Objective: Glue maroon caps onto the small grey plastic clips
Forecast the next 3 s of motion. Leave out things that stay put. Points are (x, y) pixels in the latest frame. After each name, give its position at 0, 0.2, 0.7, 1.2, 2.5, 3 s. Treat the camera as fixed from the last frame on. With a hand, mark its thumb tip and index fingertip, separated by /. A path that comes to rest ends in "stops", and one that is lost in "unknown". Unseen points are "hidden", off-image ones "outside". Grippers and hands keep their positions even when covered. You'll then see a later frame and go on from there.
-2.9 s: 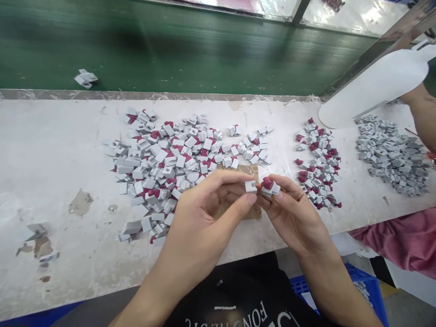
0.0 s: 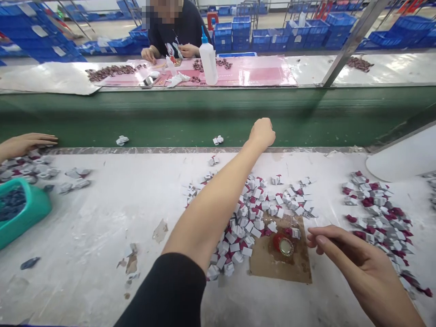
small grey plastic clip: (213, 161) (213, 161) (214, 161) (288, 141) (272, 148) (272, 148)
small grey plastic clip: hidden hidden hidden (379, 134) (336, 135) (350, 296)
loose grey plastic piece: (132, 249) (132, 249) (132, 249) (132, 249) (132, 249) (131, 264)
left hand: (278, 135)/(273, 130) (279, 140)/(273, 133) (213, 166)/(214, 161) (287, 147)/(281, 140) (147, 302)/(140, 282) (131, 268)/(127, 253)
right hand: (314, 239)/(308, 235) (321, 241)/(316, 238) (316, 240)/(310, 234) (317, 230)/(309, 230) (323, 128)/(327, 129) (329, 269)/(329, 255)

